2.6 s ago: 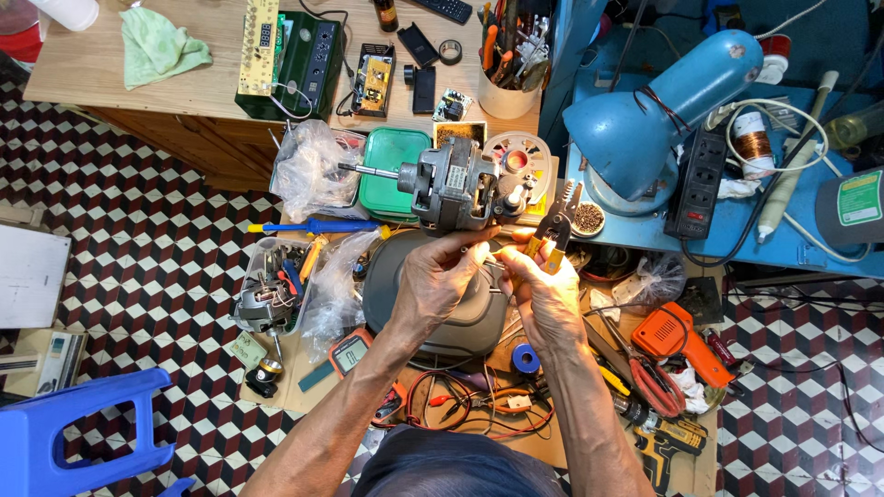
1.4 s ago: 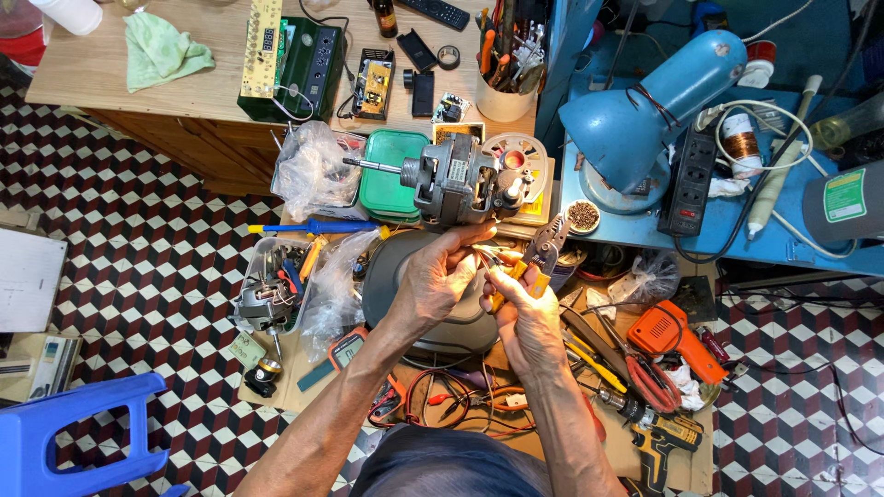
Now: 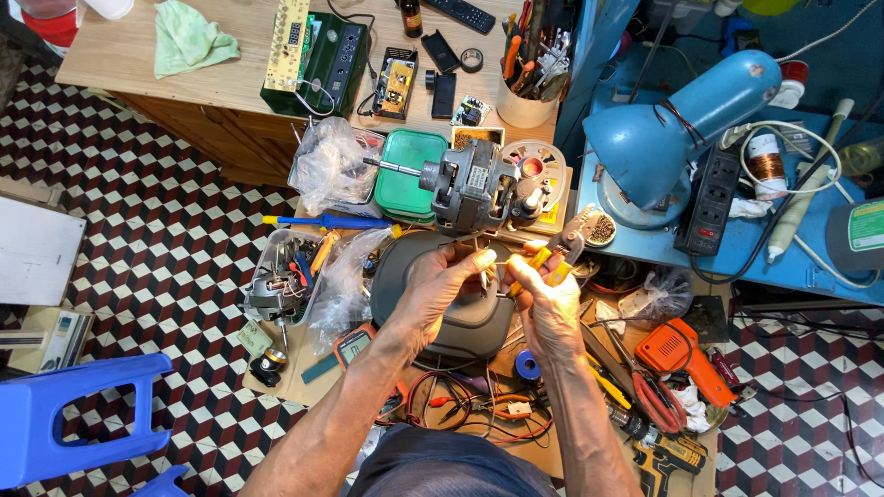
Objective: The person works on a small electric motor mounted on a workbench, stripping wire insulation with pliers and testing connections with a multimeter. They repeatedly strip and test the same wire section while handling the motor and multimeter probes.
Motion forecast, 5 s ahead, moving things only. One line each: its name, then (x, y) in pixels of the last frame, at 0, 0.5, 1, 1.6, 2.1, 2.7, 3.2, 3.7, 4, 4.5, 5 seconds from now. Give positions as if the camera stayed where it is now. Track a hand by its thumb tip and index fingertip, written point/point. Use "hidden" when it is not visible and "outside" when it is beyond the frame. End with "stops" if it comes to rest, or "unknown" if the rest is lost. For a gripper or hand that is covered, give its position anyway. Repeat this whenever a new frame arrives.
yellow-handled wire strippers: (557, 257) (571, 239) (556, 295) (532, 308) (564, 291) (568, 272) (574, 239) (571, 223) (570, 227) (568, 242) (567, 266)
thin motor lead wires: (492, 260) (492, 258) (483, 260) (484, 263) (497, 262) (503, 259) (504, 259) (506, 256) stops
right hand: (517, 263)/(525, 247) (523, 257)/(531, 243) (533, 289)/(537, 287) (515, 306)/(529, 300) (525, 306)/(529, 289) (526, 284)/(535, 274) (526, 263)/(538, 249) (531, 253)/(537, 240) (536, 256)/(534, 239) (537, 254)/(537, 242) (537, 277)/(534, 267)

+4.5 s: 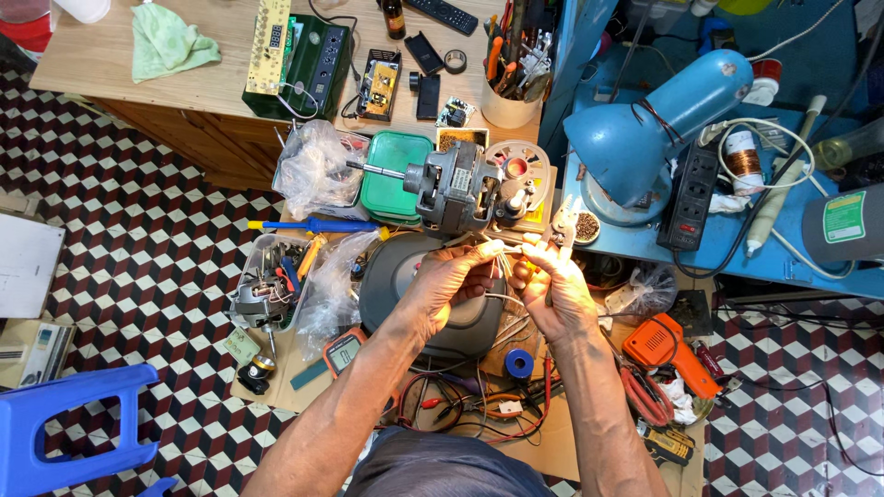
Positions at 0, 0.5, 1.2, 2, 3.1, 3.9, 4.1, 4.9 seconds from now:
yellow-handled wire strippers: (559, 237) (560, 261) (563, 267) (571, 278) (568, 236) (527, 285) stops
thin motor lead wires: (504, 253) (506, 256) (505, 259) (522, 258) (505, 259) (505, 245) stops
left hand: (492, 247)/(493, 259) (496, 248)/(498, 260) (498, 251)/(498, 262) (489, 277)/(513, 246) (503, 276)/(500, 255) (502, 259)/(501, 249) stops
right hand: (530, 250)/(529, 238) (531, 273)/(527, 263) (518, 278)/(527, 264) (522, 281)/(538, 268) (523, 262)/(531, 237) (516, 299)/(543, 274) (512, 300)/(541, 273) (508, 301)/(534, 281)

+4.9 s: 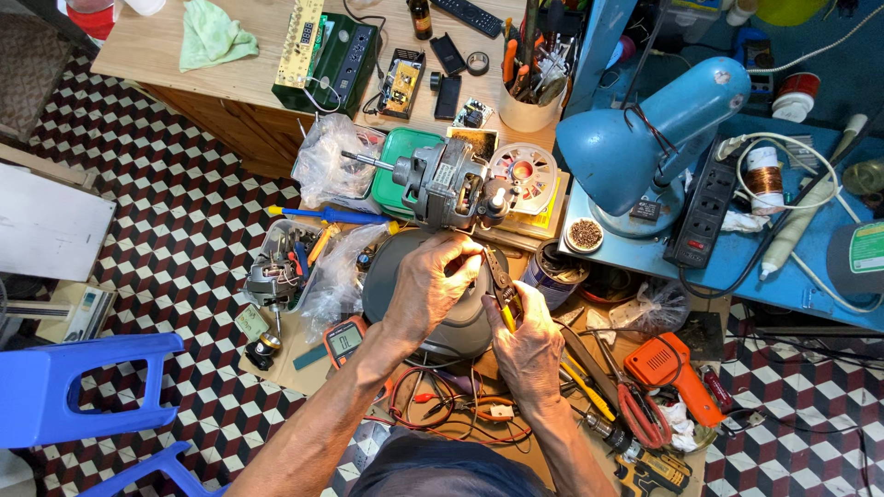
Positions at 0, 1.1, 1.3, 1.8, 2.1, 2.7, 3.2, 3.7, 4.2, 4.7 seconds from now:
yellow-handled wire strippers: (504, 290) (500, 275) (546, 280) (529, 284) (533, 280) (548, 272) (539, 265) (533, 258) (526, 248) (530, 239)
left hand: (477, 262)/(477, 248) (480, 255)/(478, 248) (480, 261)/(479, 251) (480, 259)/(483, 243) (478, 253)/(484, 236) (464, 254)/(481, 229) (469, 254)/(480, 232) (457, 265)/(474, 254) (458, 267)/(463, 237) (465, 269)/(464, 257)
right hand: (485, 302)/(515, 284) (500, 288)/(494, 297) (530, 293)/(520, 308) (509, 299)/(500, 292) (497, 294)/(499, 279) (501, 282)/(512, 267) (490, 278)/(504, 262) (490, 272)/(502, 259) (483, 263)/(497, 251) (489, 261)/(502, 246)

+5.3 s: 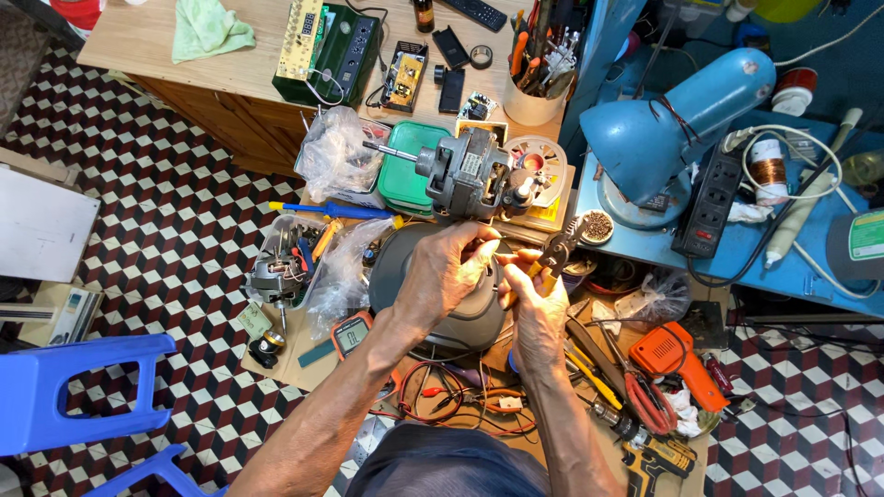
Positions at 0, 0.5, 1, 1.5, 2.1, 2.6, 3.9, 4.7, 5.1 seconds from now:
yellow-handled wire strippers: (552, 255) (550, 252) (559, 230) (532, 255) (539, 258) (545, 243) (510, 282) stops
thin motor lead wires: (497, 254) (494, 252) (503, 245) (491, 258) (493, 253) (498, 244) (498, 235) stops
right hand: (512, 268)/(520, 253) (504, 267)/(513, 252) (513, 249)/(522, 237) (506, 267)/(503, 255) (499, 271)/(507, 251) (509, 251)/(518, 235) (499, 285)/(515, 273) (493, 282)/(523, 269) (492, 284)/(524, 273)

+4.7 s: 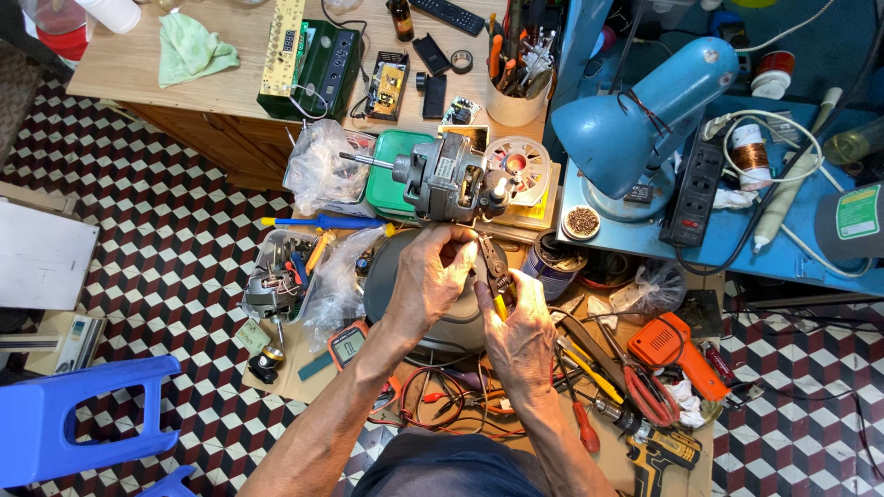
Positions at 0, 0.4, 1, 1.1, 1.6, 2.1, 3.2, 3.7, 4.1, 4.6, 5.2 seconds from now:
yellow-handled wire strippers: (499, 280) (499, 280) (499, 286) (499, 287) (572, 277) (549, 369) hidden (532, 395) stops
thin motor lead wires: (475, 239) (475, 237) (476, 239) (476, 239) (471, 236) (440, 249) stops
light gray power cord with plug: (509, 310) (509, 310) (509, 310) (509, 310) (509, 310) (509, 310) (509, 310) (509, 310) (509, 310) (496, 344) (482, 338)
left hand: (471, 246)/(470, 237) (472, 244)/(470, 236) (475, 247)/(471, 240) (478, 250)/(471, 240) (474, 255)/(471, 245) (450, 279)/(439, 240) (380, 375)/(379, 360) (437, 369)/(442, 353) (442, 372)/(443, 369) (451, 378)/(448, 376) (459, 338)/(453, 343)
right hand: (478, 287)/(508, 273) (477, 289)/(509, 276) (481, 286)/(503, 285) (483, 287)/(504, 285) (548, 295)/(541, 305) (545, 377)/(570, 357) (462, 406)/(457, 388) (394, 436)/(388, 407) (551, 353)/(557, 346) (534, 325)/(540, 313) (521, 423)/(524, 412)

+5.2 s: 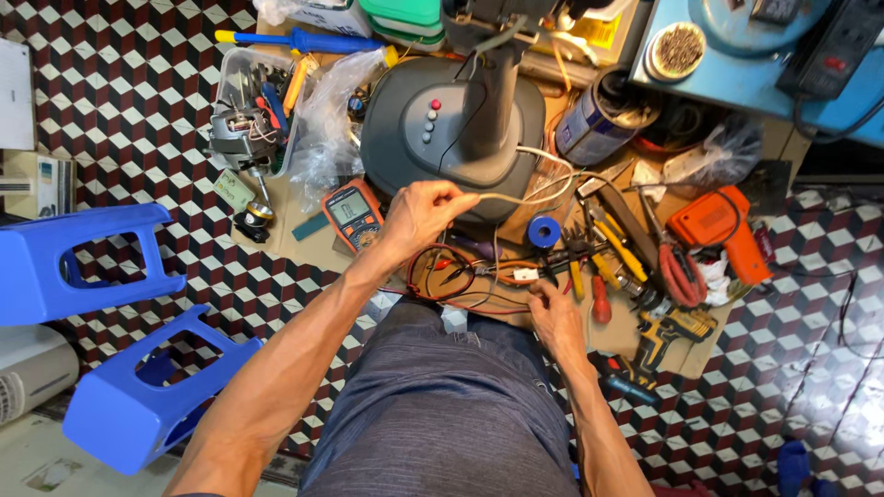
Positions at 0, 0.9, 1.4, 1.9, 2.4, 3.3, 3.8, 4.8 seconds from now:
light gray power cord with plug: (508, 199) (545, 217) (634, 253) (691, 237) outside (836, 389) (490, 261) (423, 311)
red and black test leads: (463, 279) (439, 328) (330, 496) stops
left hand: (475, 198)/(464, 204) (553, 155)/(562, 163) (466, 265)/(475, 280) (566, 241)/(601, 253) (769, 178)/(778, 171) (664, 305)/(670, 296) (493, 333)/(507, 320) (379, 245)/(365, 231)
right hand: (531, 295)/(533, 284) (424, 268)/(430, 259) outside (636, 303)/(652, 260) (880, 310)/(790, 294) outside (578, 266)/(558, 260) (428, 319)/(433, 314)

